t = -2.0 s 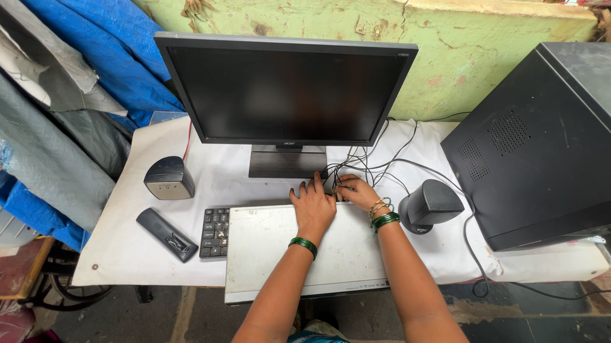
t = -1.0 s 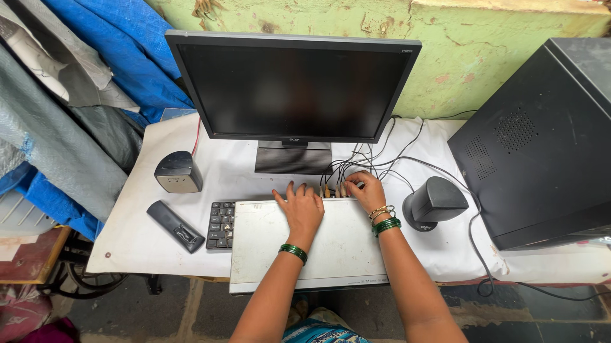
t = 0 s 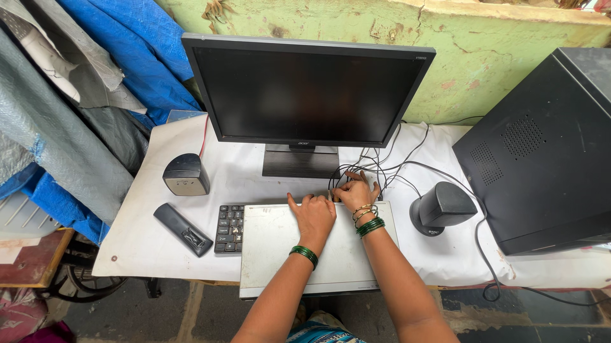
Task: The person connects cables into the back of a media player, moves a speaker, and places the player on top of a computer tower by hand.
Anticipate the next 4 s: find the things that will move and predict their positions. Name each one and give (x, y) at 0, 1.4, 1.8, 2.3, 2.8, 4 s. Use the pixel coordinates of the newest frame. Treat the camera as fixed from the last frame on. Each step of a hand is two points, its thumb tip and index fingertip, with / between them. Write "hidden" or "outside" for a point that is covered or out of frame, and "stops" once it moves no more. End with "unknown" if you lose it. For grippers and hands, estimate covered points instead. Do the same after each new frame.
left hand: (326, 200)/(323, 210) (328, 200)/(323, 210) (328, 201)/(324, 209) (335, 205)/(336, 195) (349, 203)/(351, 197) (399, 209)/(399, 187)
right hand: (333, 191)/(337, 196) (332, 187)/(339, 194) (344, 198)/(348, 188) (363, 210)/(365, 199) (403, 192)/(405, 185) (414, 179)/(408, 175)

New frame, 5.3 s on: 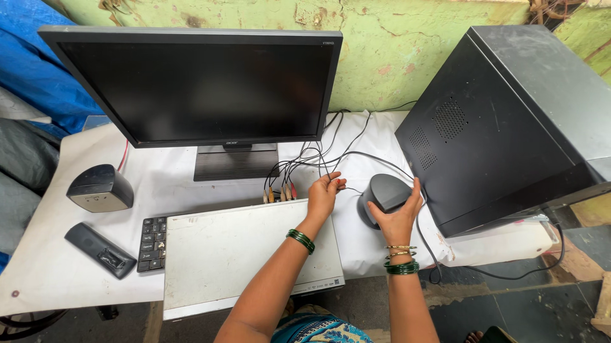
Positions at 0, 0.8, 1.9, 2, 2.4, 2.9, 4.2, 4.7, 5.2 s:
black speaker with round base: (385, 197) (407, 212) stops
thin black speaker wire: (342, 187) (356, 195) (352, 198) stops
left hand: (335, 179)/(339, 174) (352, 183)/(349, 192) (307, 197)/(293, 173) (302, 201)/(289, 177) (278, 220)/(265, 196) (264, 256)/(250, 229) (274, 309)/(258, 264) (256, 303)/(258, 263) (244, 295)/(250, 256)
right hand: (369, 204)/(418, 178) (387, 203)/(440, 199) (309, 207)/(328, 182) (306, 211)/(324, 186) (291, 232)/(308, 202) (286, 252)/(295, 229) (289, 308)/(289, 251) (301, 292)/(286, 249) (304, 286)/(289, 261)

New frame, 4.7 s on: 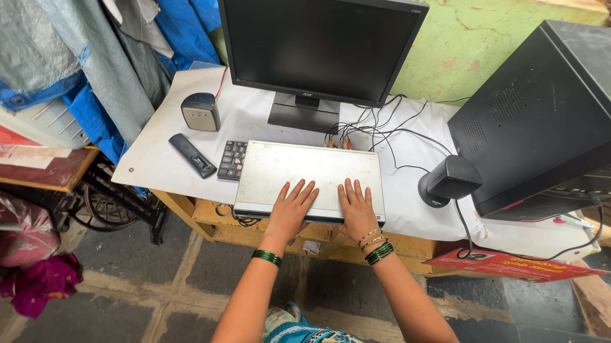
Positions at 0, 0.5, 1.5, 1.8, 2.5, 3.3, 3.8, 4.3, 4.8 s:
silver DVD player: (310, 179) (317, 173) (342, 162) (377, 163) (478, 141) (584, 82) outside outside outside
left hand: (306, 223)/(317, 188) (300, 210)/(313, 178) (313, 184)/(322, 171) (344, 184)/(353, 172) (431, 164)/(443, 152) (513, 112)/(529, 98) (558, 68)/(577, 51) (578, 37)/(594, 25) (579, 43)/(592, 32)
right hand: (344, 226)/(341, 185) (352, 214)/(347, 185) (396, 194)/(386, 174) (434, 200)/(424, 176) (538, 172)/(529, 151) outside outside outside outside

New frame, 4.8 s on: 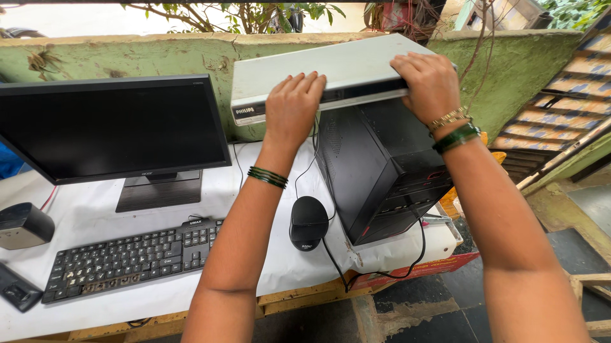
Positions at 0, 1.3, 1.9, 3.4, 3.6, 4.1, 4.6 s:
silver DVD player: (336, 70) (356, 107) (366, 108) (404, 112) (414, 111) (421, 105) (413, 100)
left hand: (314, 89)/(320, 77) (358, 149)/(363, 127) (356, 170)/(361, 149) (368, 153)/(382, 138) (369, 151)/(385, 135) (387, 156)/(405, 139) (394, 175)/(411, 142)
right hand: (408, 88)/(394, 62) (379, 151)/(385, 117) (383, 160)/(404, 115) (429, 186)/(432, 163) (443, 186)/(448, 162) (459, 174)/(471, 152) (459, 169)/(472, 147)

